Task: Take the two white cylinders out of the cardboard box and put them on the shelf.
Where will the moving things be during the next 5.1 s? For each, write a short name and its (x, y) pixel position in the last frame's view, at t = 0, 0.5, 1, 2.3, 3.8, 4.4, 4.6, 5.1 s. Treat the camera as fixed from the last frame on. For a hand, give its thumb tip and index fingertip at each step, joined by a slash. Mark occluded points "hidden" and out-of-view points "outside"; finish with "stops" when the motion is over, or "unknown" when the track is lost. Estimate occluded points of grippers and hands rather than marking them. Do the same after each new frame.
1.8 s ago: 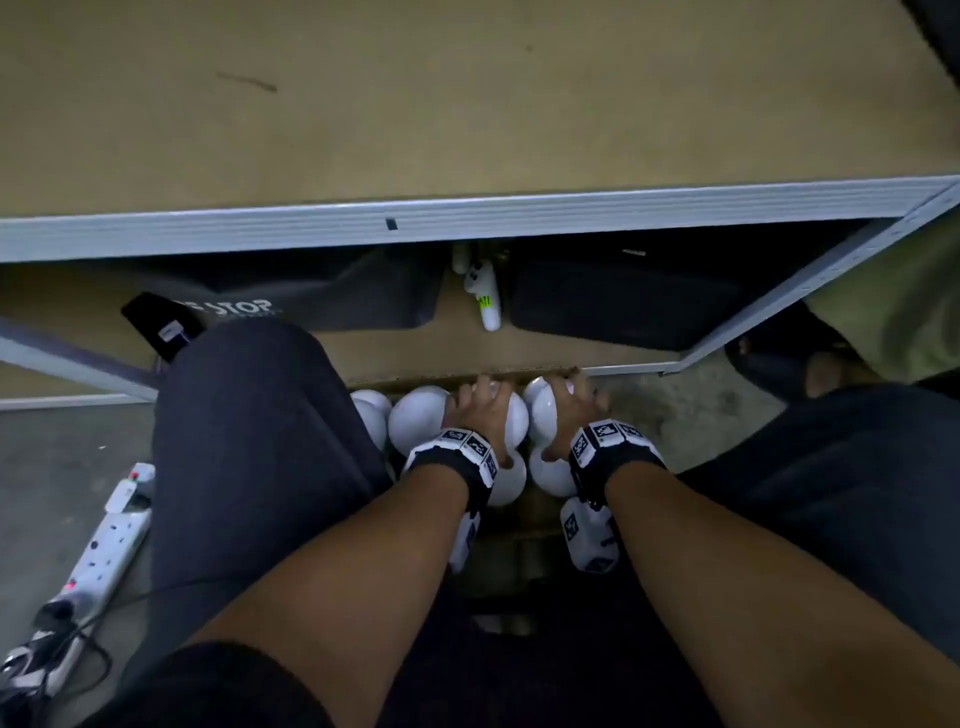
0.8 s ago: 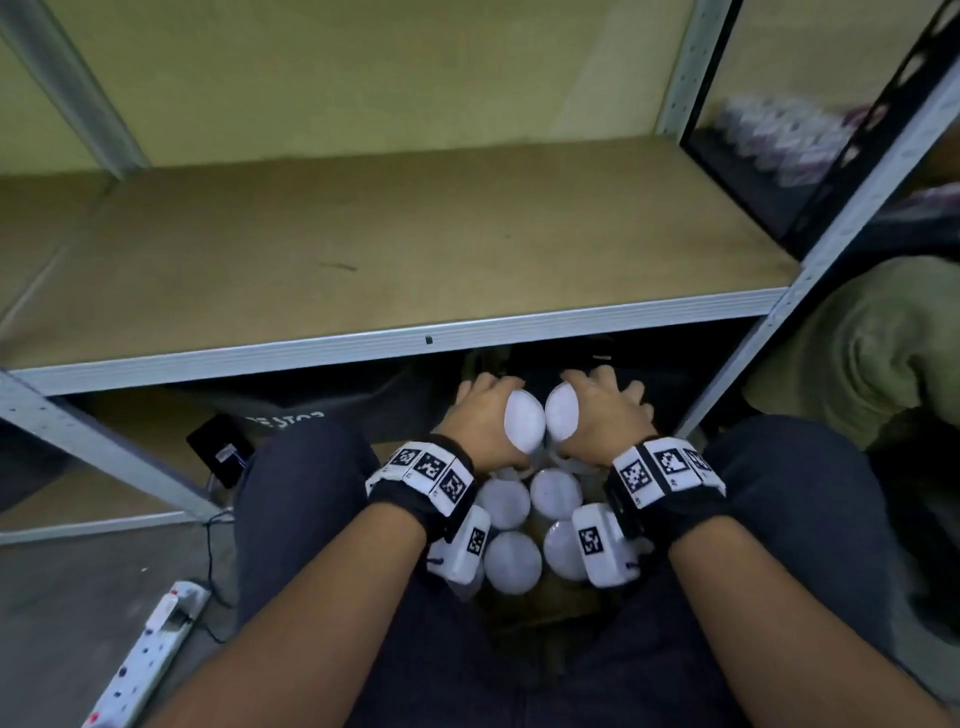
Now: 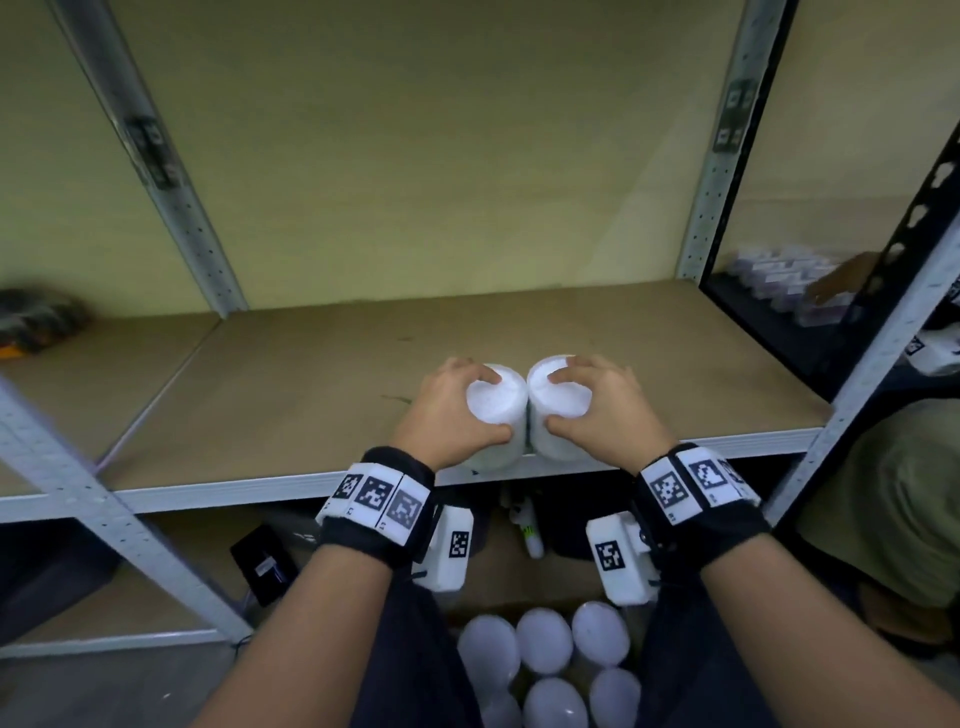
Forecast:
white cylinder: (497, 411) (492, 406) (493, 405) (537, 310) (534, 283) stops
white cylinder: (559, 405) (558, 396) (556, 396) (578, 306) (585, 280) stops
left hand: (511, 427)/(501, 380) (506, 416)/(497, 371) (479, 403)/(494, 387) (530, 295)/(535, 286) (497, 372)/(495, 343) (424, 598)/(420, 552) (431, 647)/(425, 593) (434, 667)/(432, 623)
right hand: (546, 422)/(547, 381) (540, 410)/(542, 368) (567, 399)/(557, 385) (586, 292)/(582, 283) (551, 352)/(548, 330) (465, 577)/(464, 550) (461, 619)/(466, 587) (465, 702)/(467, 620)

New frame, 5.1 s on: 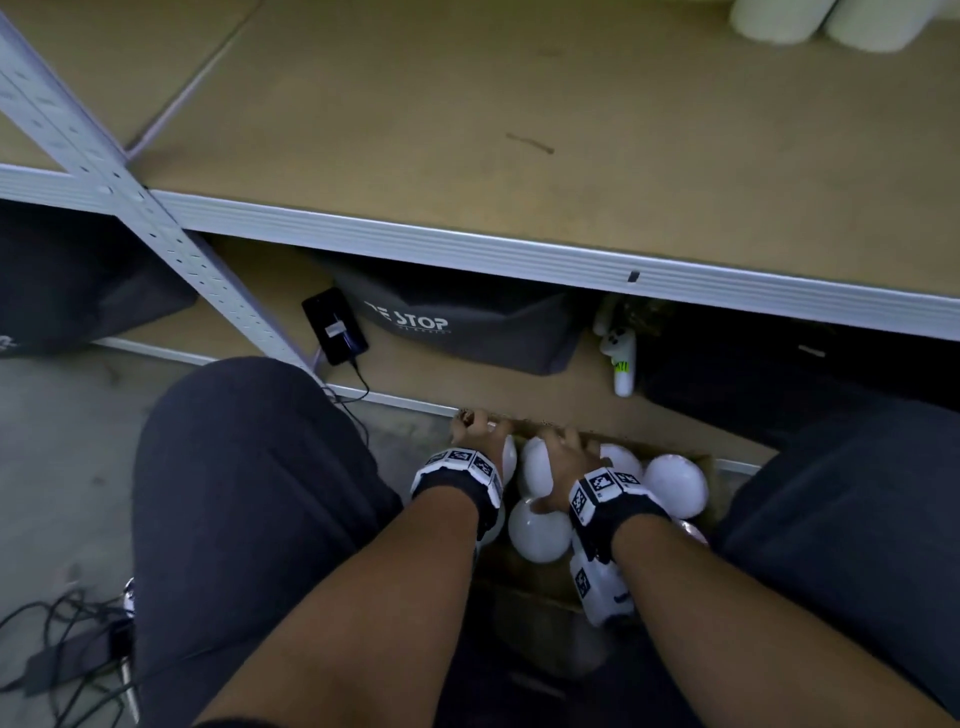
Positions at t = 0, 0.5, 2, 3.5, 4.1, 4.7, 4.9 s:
white cylinder: (497, 458) (506, 455) (651, 157) (631, 103) (633, 28) outside outside
white cylinder: (542, 467) (548, 457) (750, 167) (727, 119) (711, 32) outside outside
left hand: (501, 474)/(504, 432) (513, 482)/(511, 428) (723, 160)/(700, 81) (639, 68)/(666, 43) outside outside outside
right hand: (526, 512)/(541, 440) (537, 494)/(546, 428) (763, 158)/(796, 75) (770, 90)/(769, 69) outside outside outside

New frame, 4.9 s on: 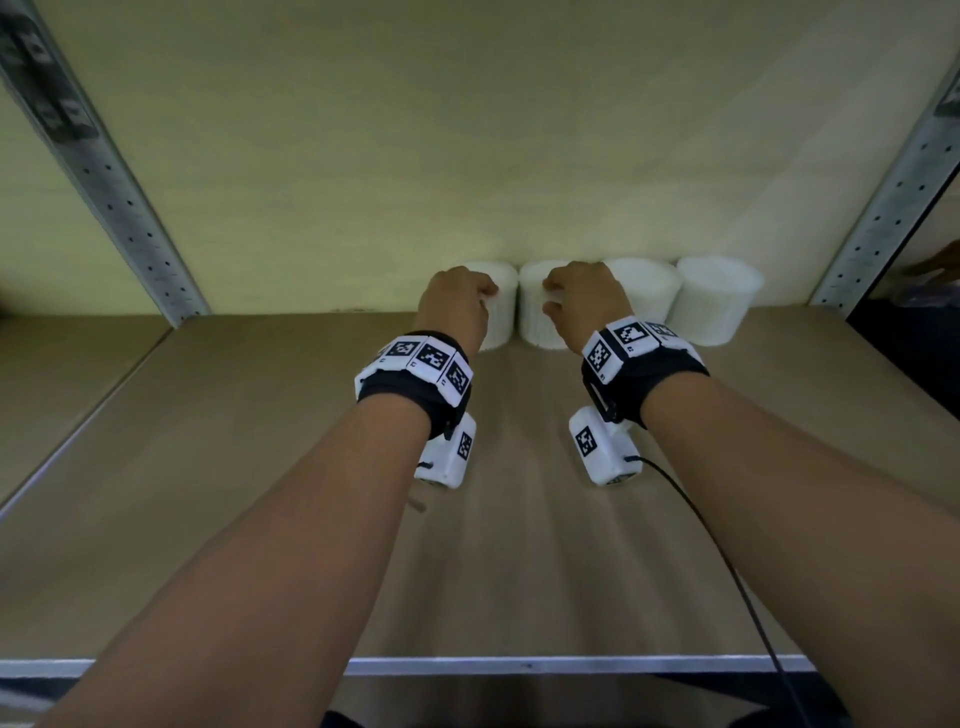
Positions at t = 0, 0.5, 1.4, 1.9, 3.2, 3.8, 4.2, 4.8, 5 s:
white cylinder: outside outside outside outside outside outside outside outside (523, 712)
white cylinder: outside outside outside outside outside outside outside outside (662, 707)
left hand: (471, 296)/(491, 282) (497, 359)/(487, 313) outside outside outside outside outside/(603, 727) (553, 685)/(534, 602) (546, 660)/(526, 587)
right hand: (555, 298)/(554, 288) (565, 338)/(562, 315) outside outside outside outside outside (605, 670)/(604, 581) (602, 647)/(604, 559)

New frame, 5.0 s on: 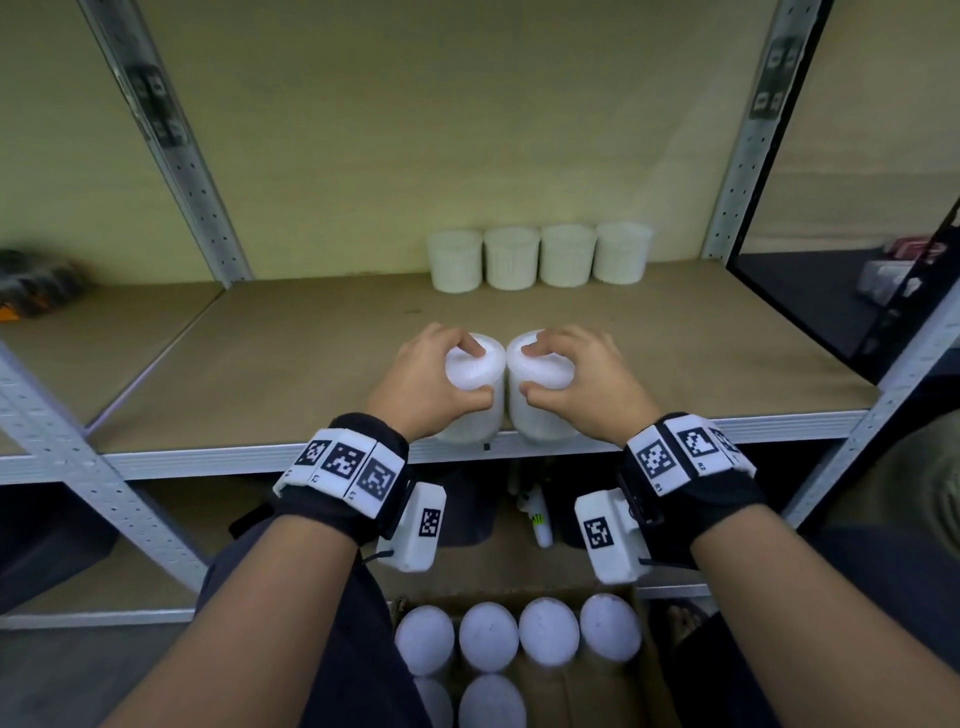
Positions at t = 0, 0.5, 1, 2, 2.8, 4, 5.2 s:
white cylinder: (473, 387) (469, 377) (460, 368) (357, 299) (348, 260) stops
white cylinder: (542, 384) (545, 377) (528, 367) (408, 291) (389, 259) (400, 263) (400, 263)
left hand: (488, 389)/(478, 358) (485, 375)/(476, 347) (455, 358)/(468, 350) (348, 295)/(360, 290) (335, 252)/(349, 252) (390, 398)/(386, 374) (441, 721)/(448, 668)
right hand: (521, 389)/(525, 355) (558, 370)/(546, 349) (544, 367)/(530, 355) (423, 286)/(412, 285) (398, 254)/(393, 254) (426, 396)/(422, 373) (476, 725)/(474, 658)

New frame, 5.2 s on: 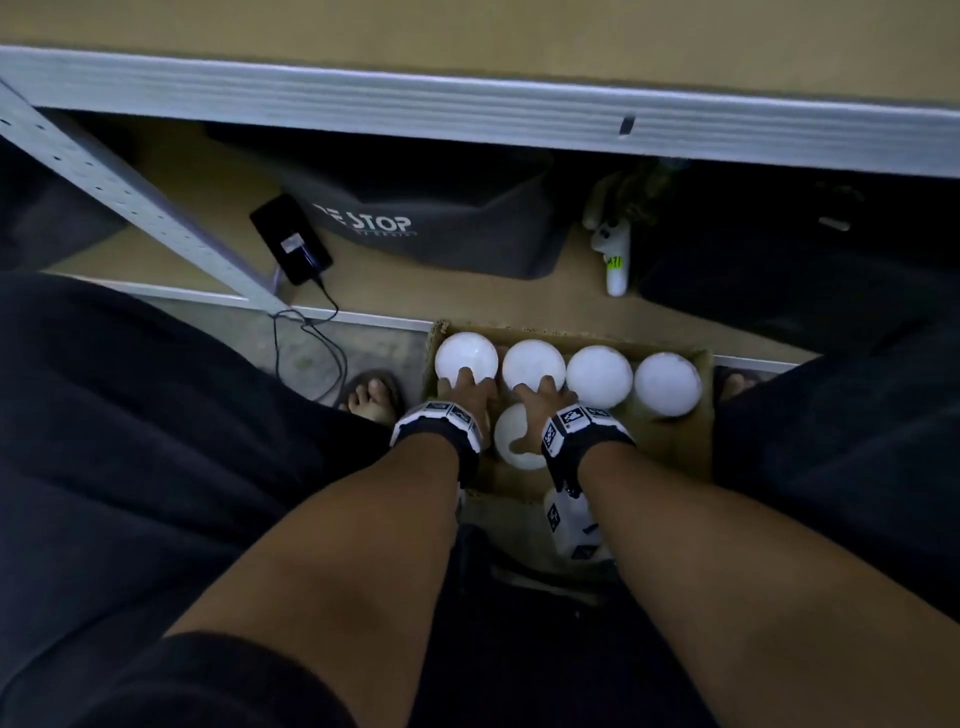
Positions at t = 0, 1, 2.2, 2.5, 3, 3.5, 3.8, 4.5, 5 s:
white cylinder: (470, 428) (473, 421) (583, 197) outside outside outside outside outside outside
white cylinder: (521, 435) (525, 425) (773, 189) outside outside outside outside outside outside
left hand: (480, 438)/(490, 396) (487, 449)/(483, 392) (628, 234)/(660, 56) outside outside outside outside outside outside
right hand: (514, 448)/(518, 392) (515, 456)/(513, 395) (713, 247)/(758, 9) outside outside outside outside outside outside

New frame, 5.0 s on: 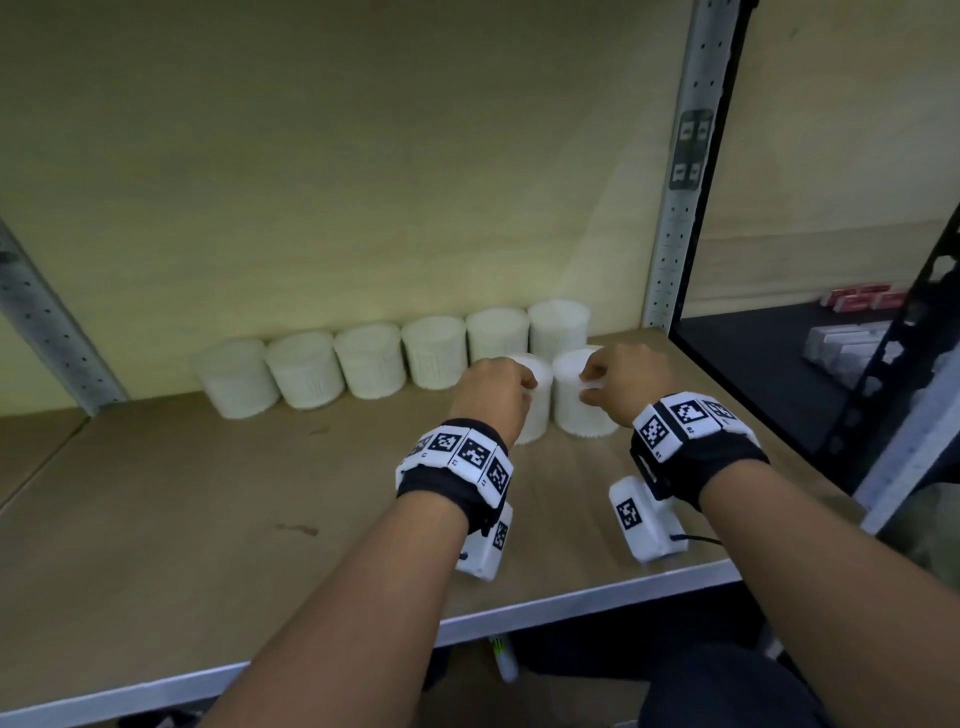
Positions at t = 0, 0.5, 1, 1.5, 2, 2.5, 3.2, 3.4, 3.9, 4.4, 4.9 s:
white cylinder: (525, 398) (525, 378) (516, 372) stops
white cylinder: (582, 392) (575, 367) (583, 368) stops
white cylinder: outside outside outside outside outside outside outside outside outside (518, 714) (479, 607)
white cylinder: outside outside outside outside outside outside outside outside outside (603, 701) (585, 601)
left hand: (523, 388)/(534, 377) (525, 365)/(531, 356) (533, 397)/(528, 369) (555, 595)/(554, 572) outside outside outside outside outside/(529, 713) outside/(524, 661) (508, 674)/(477, 540)
right hand: (585, 388)/(584, 373) (574, 364)/(576, 352) (589, 408)/(589, 381) (610, 574)/(599, 551) outside/(600, 725) outside outside outside outside/(583, 705) outside/(582, 643) (559, 686)/(568, 561)

